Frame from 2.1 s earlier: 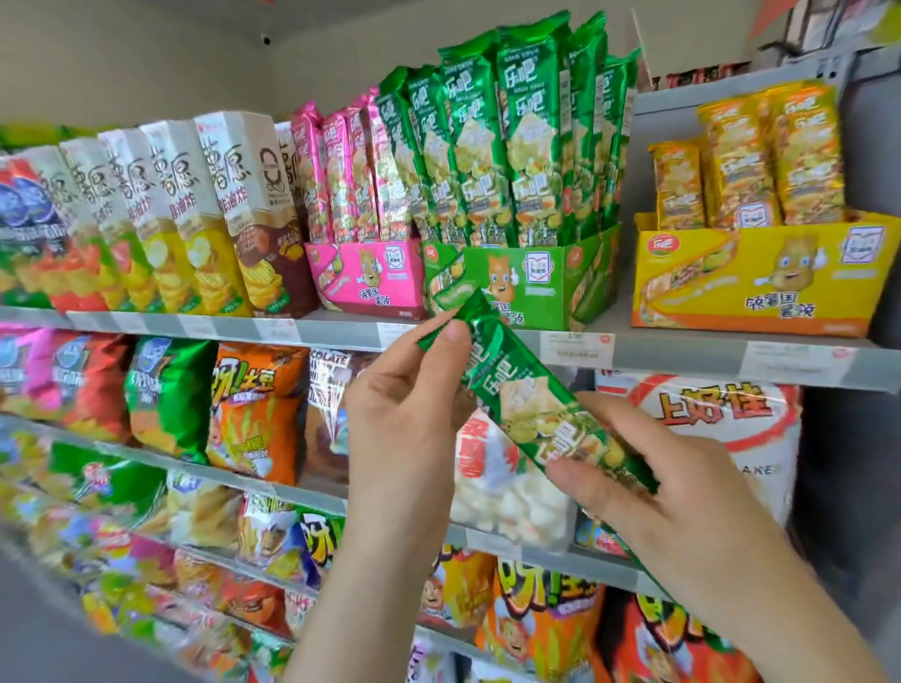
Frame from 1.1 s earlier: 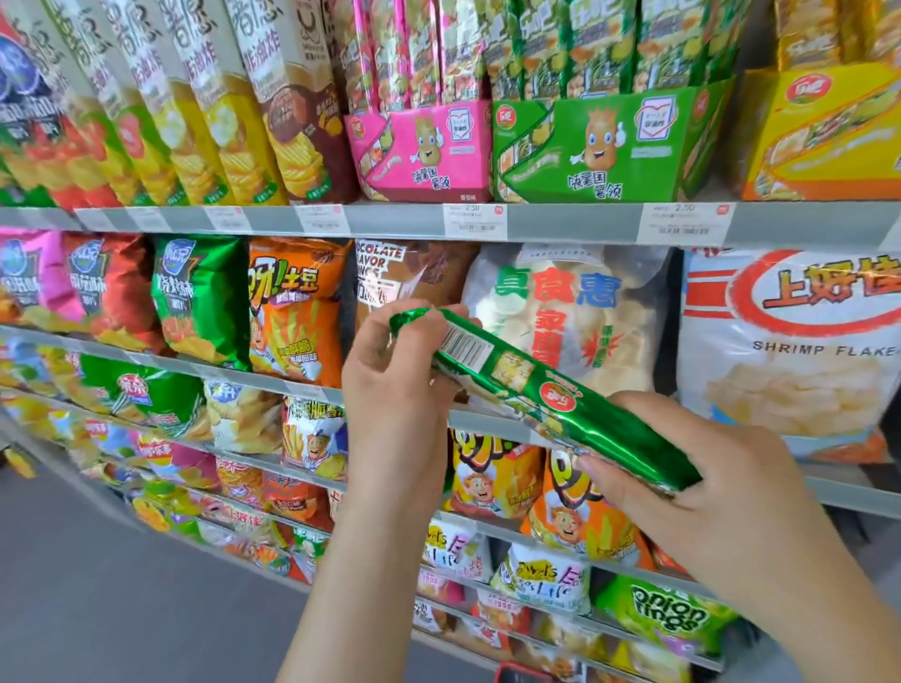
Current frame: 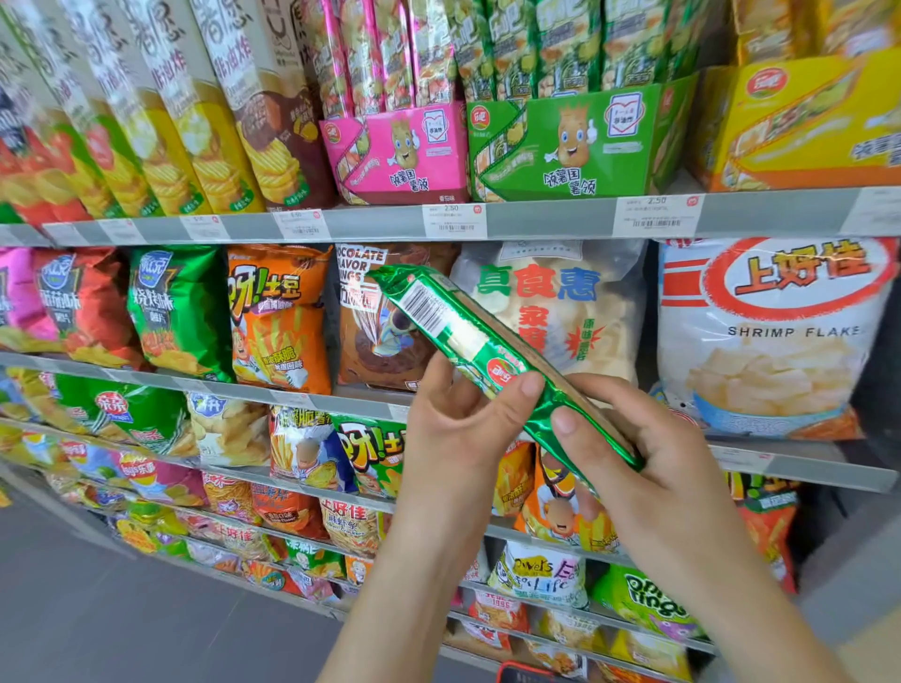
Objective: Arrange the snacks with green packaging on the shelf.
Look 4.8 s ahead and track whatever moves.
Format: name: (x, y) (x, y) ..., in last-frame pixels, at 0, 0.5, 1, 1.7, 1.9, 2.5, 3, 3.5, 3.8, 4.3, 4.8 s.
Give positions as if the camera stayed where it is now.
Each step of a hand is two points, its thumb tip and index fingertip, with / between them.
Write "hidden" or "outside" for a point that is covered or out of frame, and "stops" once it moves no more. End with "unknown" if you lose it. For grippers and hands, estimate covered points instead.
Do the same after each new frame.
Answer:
green snack pack: (504, 363) (517, 370) (527, 333) (491, 320) (493, 335) (498, 388) (493, 376) (446, 334) (592, 280) outside outside
left hand: (538, 381)/(512, 350) (520, 355)/(507, 327) (570, 361)/(551, 333) (582, 369)/(551, 345) (564, 379)/(548, 355) (544, 398)/(567, 393) (531, 407)/(543, 395) (499, 409)/(488, 360) (608, 370)/(595, 321) outside outside
right hand: (552, 420)/(538, 398) (585, 404)/(532, 398) (584, 414)/(613, 355) (563, 445)/(602, 381) (559, 436)/(631, 391) (583, 426)/(589, 426) (600, 425)/(613, 426) (542, 419)/(541, 336) (605, 258)/outside unknown

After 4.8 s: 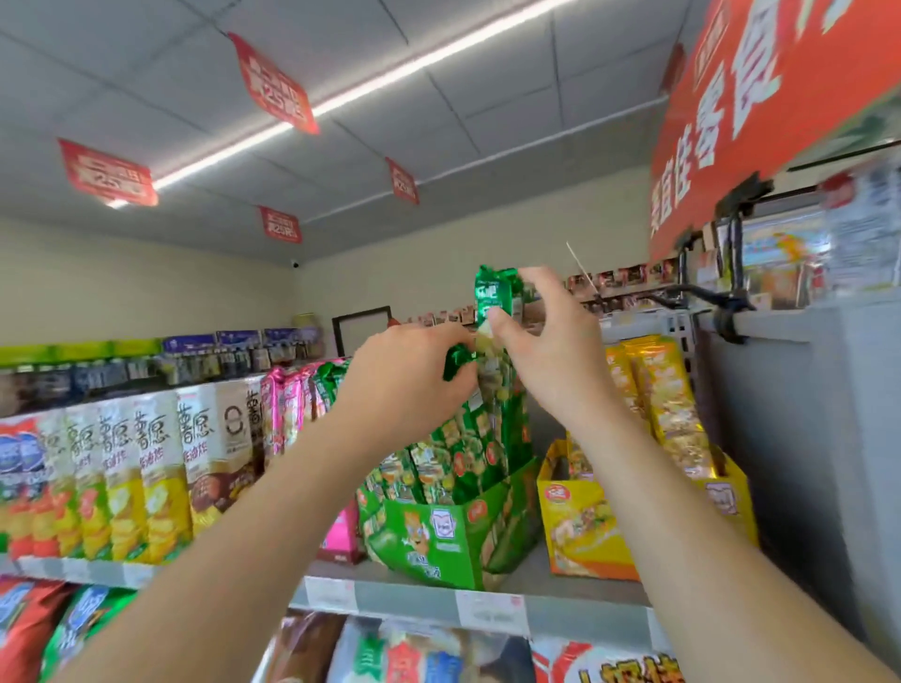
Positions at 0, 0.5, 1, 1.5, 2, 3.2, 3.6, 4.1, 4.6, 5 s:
green snack pack: (503, 359) (503, 402) hidden hidden hidden hidden hidden hidden hidden hidden
green snack pack: hidden hidden hidden (561, 409) outside outside outside outside outside outside
left hand: (476, 354)/(476, 335) (472, 351)/(483, 329) (480, 359)/(472, 334) (482, 344)/(489, 304) (447, 562)/(466, 526) outside/(361, 641) outside (311, 645)/(334, 628) outside/(443, 678) (414, 682)/(401, 663)
right hand: (489, 310)/(507, 276) (497, 315)/(488, 314) (480, 363)/(482, 354) (562, 305)/(527, 312) (514, 600)/(509, 597) outside outside outside outside outside

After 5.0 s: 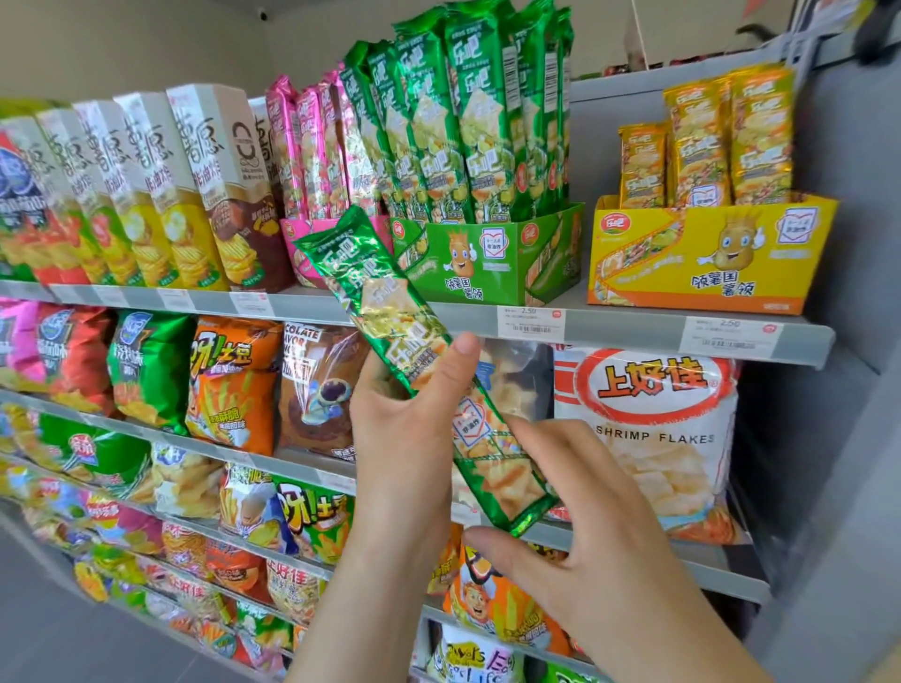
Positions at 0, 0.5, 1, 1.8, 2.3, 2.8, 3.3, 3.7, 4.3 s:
green snack pack: (429, 373) (439, 363) (469, 335) (403, 349) (446, 310) (595, 320) (588, 322) (616, 283) (742, 114)
left hand: (481, 339)/(464, 331) (457, 345)/(490, 340) (544, 395)/(521, 375) (514, 421)/(479, 365) (540, 428)/(488, 379) (554, 475)/(518, 380) (516, 467)/(521, 459) (553, 464)/(563, 461) (659, 322)/(669, 265)
right hand: (461, 531)/(481, 415) (520, 482)/(503, 410) (519, 463)/(546, 427) (542, 430)/(507, 409) (516, 455)/(501, 398) (560, 370)/(567, 324) (586, 323)/(585, 285) (602, 320)/(633, 254) (745, 112)/(730, 45)

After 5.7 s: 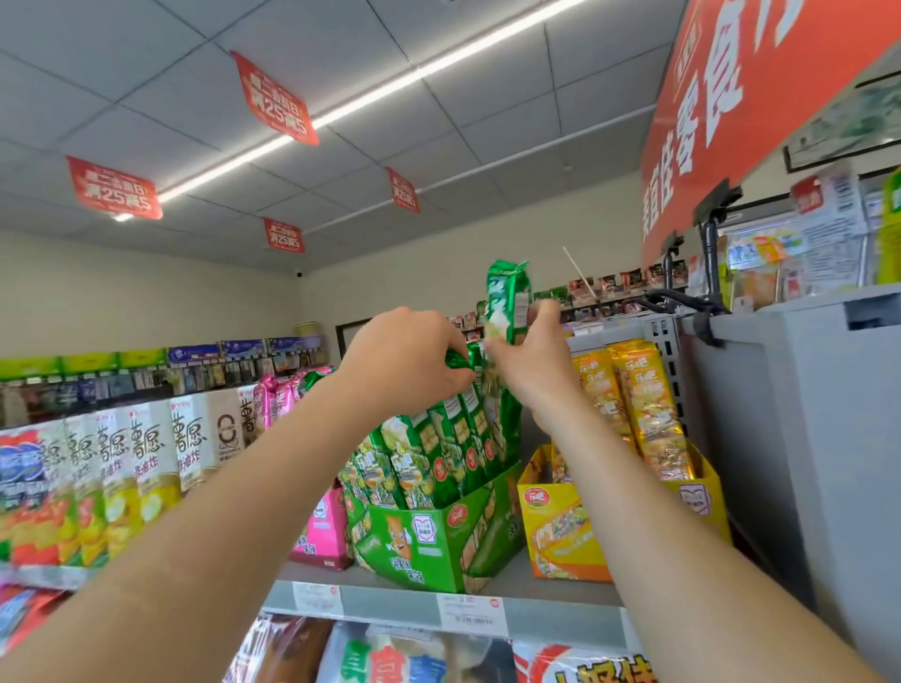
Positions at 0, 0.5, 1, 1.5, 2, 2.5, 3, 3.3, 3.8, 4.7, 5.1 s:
green snack pack: (504, 352) (488, 397) hidden hidden hidden hidden hidden hidden hidden hidden hidden
green snack pack: (366, 452) (366, 452) (366, 452) (366, 452) (366, 452) (414, 449) (350, 376) (349, 497) (363, 608) (347, 656) (358, 587)
green cardboard display box: (436, 538) (436, 538) (436, 538) (427, 534) (411, 533) (321, 605) stops
left hand: (476, 362)/(469, 350) (408, 444)/(459, 341) (424, 427)/(469, 359) (480, 412)/(475, 332) (442, 405)/(437, 330) (430, 411)/(423, 358) (320, 282)/(265, 247) (338, 399)/(300, 394) (323, 453)/(321, 476) (369, 576)/(373, 550) (408, 627)/(396, 578)
right hand: (488, 336)/(515, 314) (483, 414)/(487, 408) (478, 406)/(477, 367) (463, 290)/(459, 316) (444, 350)/(448, 341) (455, 354)/(445, 338) (456, 369)/(445, 321) (372, 541)/(365, 475) outside/(373, 623) outside outside/(355, 654)

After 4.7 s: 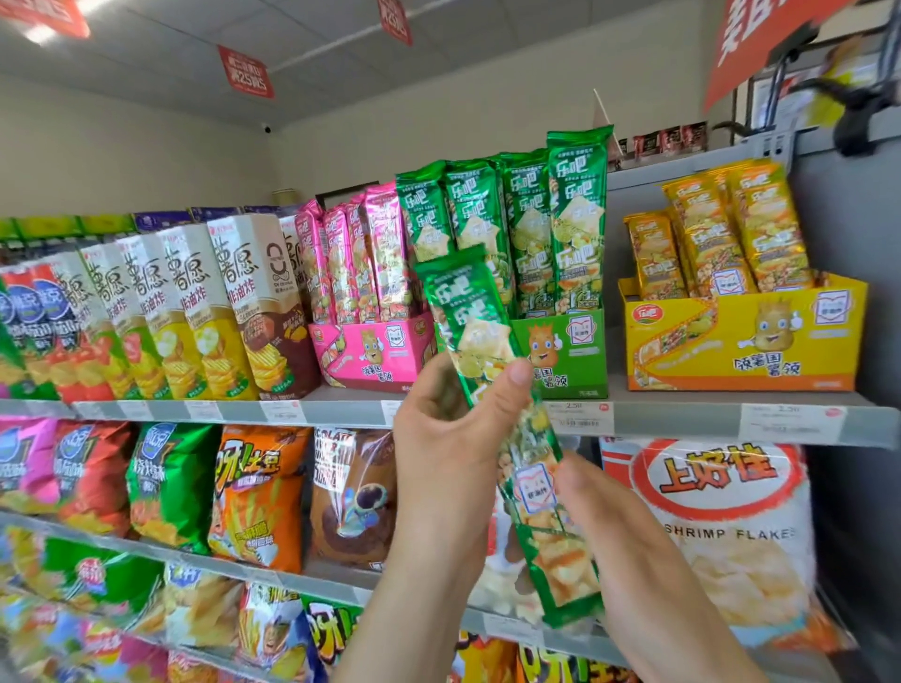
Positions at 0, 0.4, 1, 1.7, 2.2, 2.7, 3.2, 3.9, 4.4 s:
green snack pack: (514, 434) (500, 382) (538, 370) (481, 378) (485, 403) (469, 410) (480, 408) (545, 315) (541, 120)
left hand: (527, 366)/(507, 351) (563, 413)/(529, 378) (609, 487)/(566, 405) (589, 492)/(573, 457) (525, 459)/(532, 435) (466, 431)/(477, 387) (458, 299)/(412, 229) (543, 200)/(515, 151) (554, 58)/outside
right hand: (558, 460)/(543, 460) (552, 478)/(509, 437) (594, 446)/(530, 479) (518, 509)/(539, 463) (520, 541)/(521, 473) (508, 572)/(531, 496) (561, 588)/(556, 501) (581, 480)/(595, 450) (596, 233)/(638, 144)

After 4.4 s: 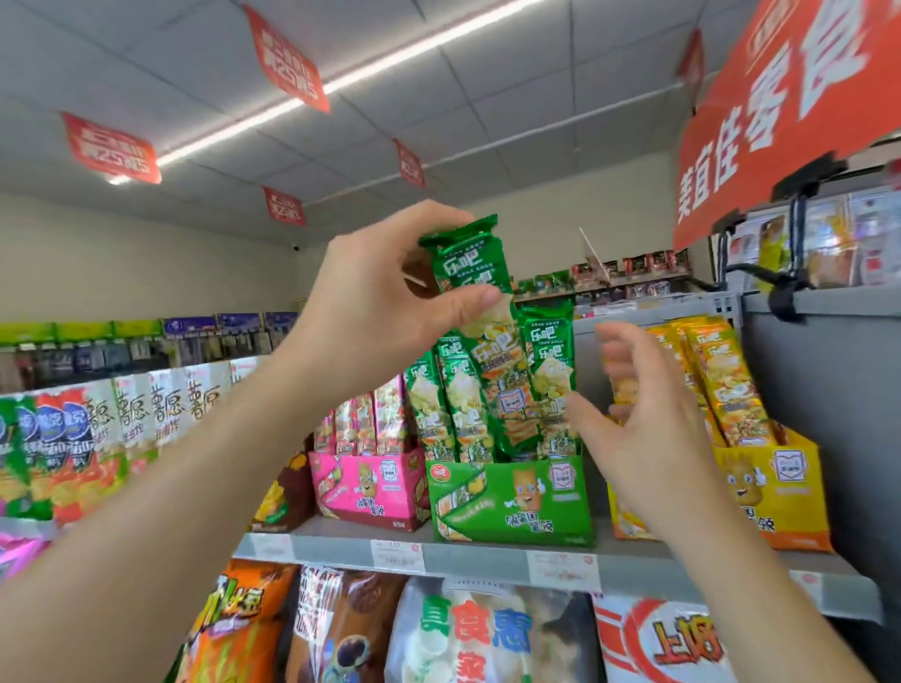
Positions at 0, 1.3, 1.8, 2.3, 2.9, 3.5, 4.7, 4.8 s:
green snack pack: (494, 345) (510, 410) (507, 418) stops
green snack pack: hidden hidden (506, 325) (556, 151) (586, 323) (597, 442) (635, 556) (640, 563)
left hand: (507, 291)/(484, 231) (517, 380)/(512, 324) (501, 376)/(494, 319) (501, 355)/(503, 303) (560, 417)/(574, 383) (609, 574)/(570, 472) outside/(602, 606) outside/(605, 610)
right hand: (564, 394)/(591, 326) (506, 293)/(500, 301) (494, 319)/(495, 319) outside/(632, 17) (680, 146)/(641, 147) (609, 367)/(605, 340) (698, 453)/(617, 427) (691, 448)/(610, 432)

